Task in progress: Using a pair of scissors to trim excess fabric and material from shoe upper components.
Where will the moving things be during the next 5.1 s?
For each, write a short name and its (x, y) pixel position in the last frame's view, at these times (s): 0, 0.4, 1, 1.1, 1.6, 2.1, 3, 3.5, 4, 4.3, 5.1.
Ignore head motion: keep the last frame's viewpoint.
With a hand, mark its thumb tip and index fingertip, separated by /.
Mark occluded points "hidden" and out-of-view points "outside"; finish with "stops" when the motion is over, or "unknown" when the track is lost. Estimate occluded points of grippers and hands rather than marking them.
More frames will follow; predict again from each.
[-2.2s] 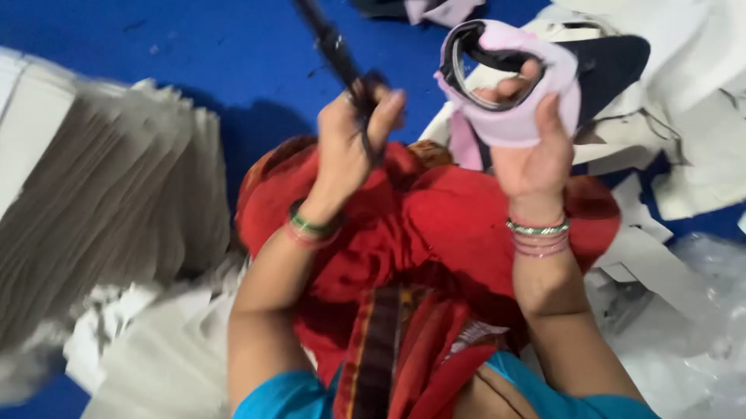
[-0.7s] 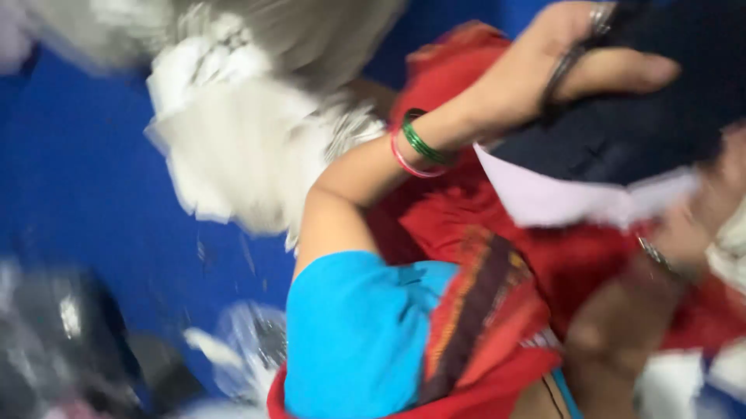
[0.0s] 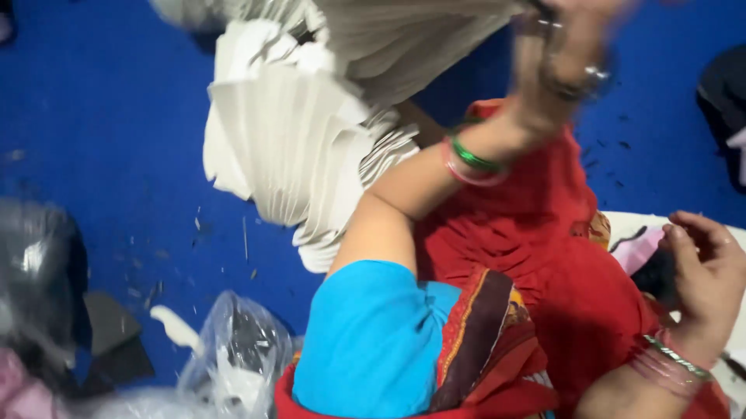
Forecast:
large black-handled scissors: (554, 29) outside outside outside outside outside (732, 245) (741, 244) (737, 267) outside (729, 251)
pink and navy shoe upper: (727, 111) (727, 111) outside outside outside outside stops
left hand: (557, 26)/(587, 8) outside outside outside outside outside/(734, 197) (691, 244)/(707, 206) (688, 212)/outside (685, 247)/outside (713, 265)/outside (667, 217)/(718, 198)
right hand: (688, 231)/(693, 226) outside outside outside outside outside outside outside outside outside outside

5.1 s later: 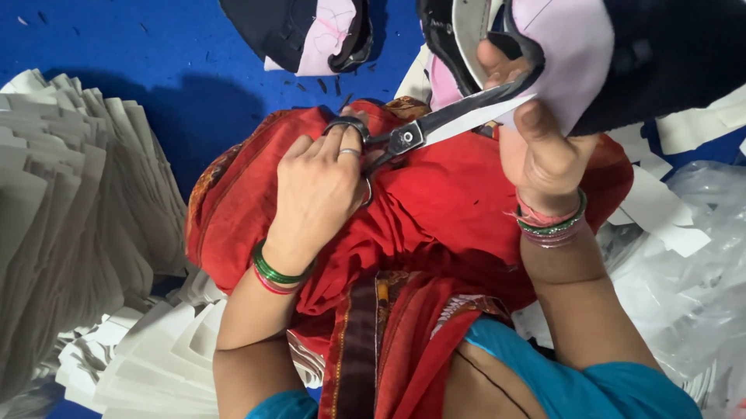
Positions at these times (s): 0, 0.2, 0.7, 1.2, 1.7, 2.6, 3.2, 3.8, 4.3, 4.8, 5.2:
large black-handled scissors: (407, 137) (416, 137) (421, 129) (367, 119) (408, 142) (398, 132) (405, 124) (343, 102) (307, 109) (377, 149) (384, 167)
pink and navy shoe upper: (577, 64) (590, 65) (575, 64) (585, 61) (585, 63) (578, 65) (529, 72) (457, 129) (482, 81) (542, 86) (556, 82)
left hand: (357, 168)/(353, 128) (368, 180)/(360, 162) (374, 173)/(369, 160) (390, 161)/(364, 155) (368, 189)/(358, 149) (368, 182)/(358, 146) (406, 173)/(396, 175) (385, 170)/(359, 161) (374, 151)/(359, 123) (369, 190)/(350, 162) (357, 212)/(343, 191)
right hand: (528, 112)/(527, 72) (530, 99)/(541, 55) (505, 93)/(520, 51) (557, 91)/(528, 47) (537, 95)/(525, 51) (538, 88)/(529, 39) (494, 110)/(496, 51) (413, 149)/(401, 90) (494, 90)/(498, 52) (549, 115)/(568, 66) (570, 124)/(560, 98)

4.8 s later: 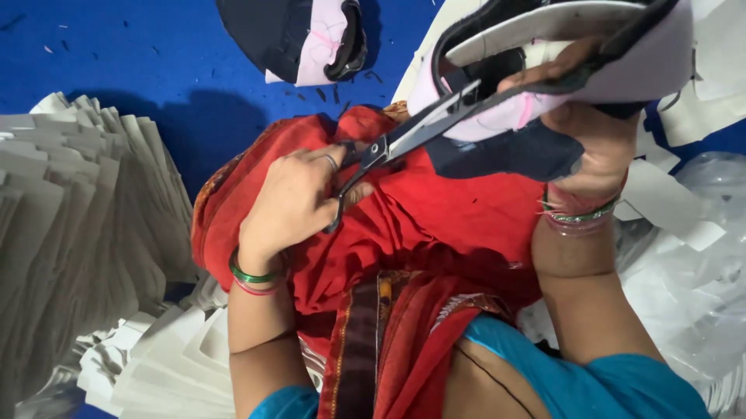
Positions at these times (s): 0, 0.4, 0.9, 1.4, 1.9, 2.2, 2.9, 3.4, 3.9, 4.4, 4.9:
large black-handled scissors: (377, 150) (384, 169) (369, 167) (372, 159) (370, 160) (387, 170) (357, 111) (358, 121) (378, 125) (406, 122) (416, 114)
pink and navy shoe upper: (542, 84) (556, 79) (571, 86) (572, 99) (576, 91) (558, 94) (506, 101) (508, 82) (533, 76) (505, 73) (503, 70)
left hand: (369, 192)/(350, 164) (358, 214)/(344, 193) (346, 215)/(329, 193) (319, 203)/(323, 163) (332, 204)/(326, 180) (339, 196)/(333, 180) (292, 119)/(275, 73) (342, 160)/(335, 118) (341, 152)/(335, 113) (369, 177)/(361, 144) (389, 164)/(375, 154)
right hand: (549, 113)/(568, 63) (571, 123)/(561, 96) (584, 132)/(572, 126) (620, 125)/(542, 148) (564, 145)/(553, 125) (541, 133)/(527, 129) (550, 86)/(546, 49) (559, 73)/(569, 43) (516, 82)/(518, 52) (486, 80)/(498, 40) (474, 74)/(481, 38)

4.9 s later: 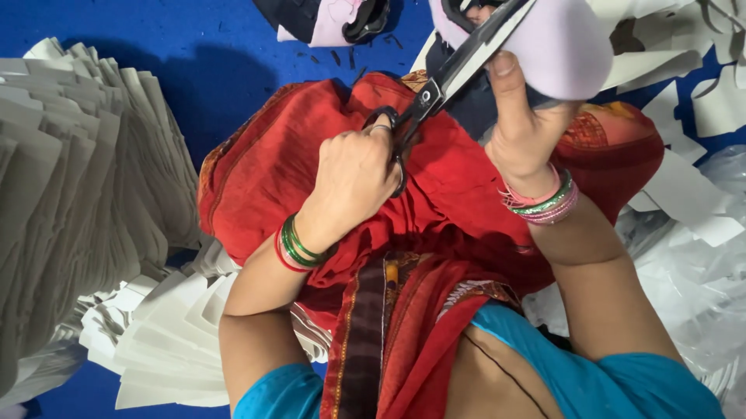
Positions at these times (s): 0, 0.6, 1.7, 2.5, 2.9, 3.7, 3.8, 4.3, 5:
large black-handled scissors: (427, 97) (418, 104) (424, 102) (427, 90) (412, 95) (439, 74) (432, 77) (435, 92) (415, 98)
pink and navy shoe upper: (530, 52) (543, 43) (565, 49) (550, 49) (522, 47) (536, 37) (536, 33) (543, 33) (571, 35)
left hand: (396, 150)/(381, 139) (401, 158)/(376, 141) (381, 153)/(374, 144) (389, 152)/(381, 134) (370, 156)/(357, 132) (389, 140)/(381, 126) (402, 145)/(385, 124) (408, 157)/(389, 136) (397, 150)/(367, 142)
right hand: (497, 56)/(509, 14) (531, 58)/outside (516, 57)/(527, 14) (476, 83)/(499, 21) (505, 62)/(510, 16) (505, 54)/(512, 3) (519, 61)/(518, 1) (526, 59)/(514, 0) (530, 68)/(543, 11)

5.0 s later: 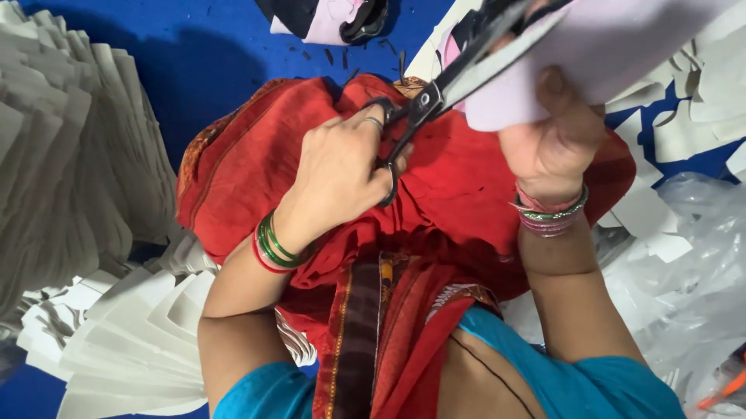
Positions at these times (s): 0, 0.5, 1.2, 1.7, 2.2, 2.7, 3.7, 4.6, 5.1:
large black-handled scissors: (427, 100) (422, 102) (426, 117) (414, 107) (423, 132) (373, 83) (395, 81) (375, 106) (381, 109)
pink and navy shoe upper: (583, 56) (579, 63) (596, 65) (603, 62) (610, 66) (537, 82) (434, 140) (492, 122) (494, 137)
left hand: (403, 150)/(374, 139) (369, 152)/(363, 140) (389, 167)/(370, 152) (403, 162)/(373, 160) (380, 174)/(357, 167) (412, 160)/(393, 121) (405, 137)/(393, 133) (308, 107)/(301, 82) (303, 86)/(292, 93)
right hand: (541, 83)/(559, 30) (530, 103)/(551, 47) (528, 114)/(558, 75) (559, 102)/(571, 31) (556, 124)/(564, 67) (683, 55)/(581, 52) (459, 135)/(443, 73) (537, 83)/(540, 82) (529, 110)/(534, 103)

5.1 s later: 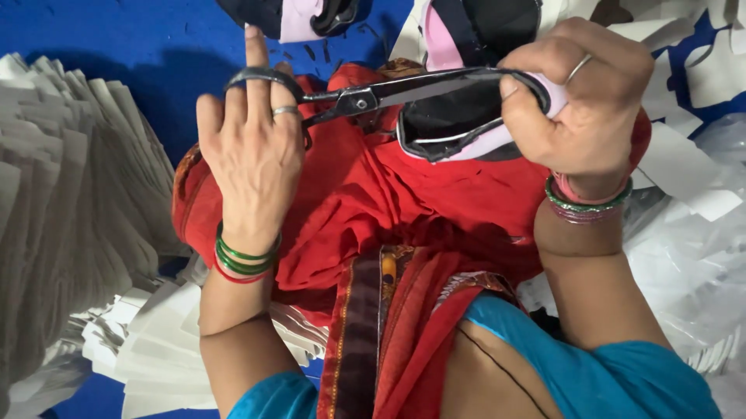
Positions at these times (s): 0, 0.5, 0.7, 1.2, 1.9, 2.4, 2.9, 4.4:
large black-handled scissors: (359, 101) (368, 109) (371, 103) (368, 104) (375, 106) (382, 112) (268, 69) (379, 119)
pink and navy shoe upper: (480, 116) (486, 113) (471, 104) (468, 110) (457, 119) (459, 134) (461, 134) (468, 104)
left hand: (273, 91)/(263, 100) (295, 106)/(287, 76) (299, 111)/(289, 78) (297, 112)/(285, 79) (304, 111)/(292, 78) (304, 114)/(295, 97) (353, 126)/(340, 95) (348, 142)/(331, 128)
right hand: (516, 80)/(519, 72) (535, 60)/(533, 61) (543, 36)/(532, 51) (548, 35)/(525, 52) (517, 37)/(500, 49) (526, 69)/(494, 73) (532, 60)/(492, 68) (487, 107)/(514, 39)

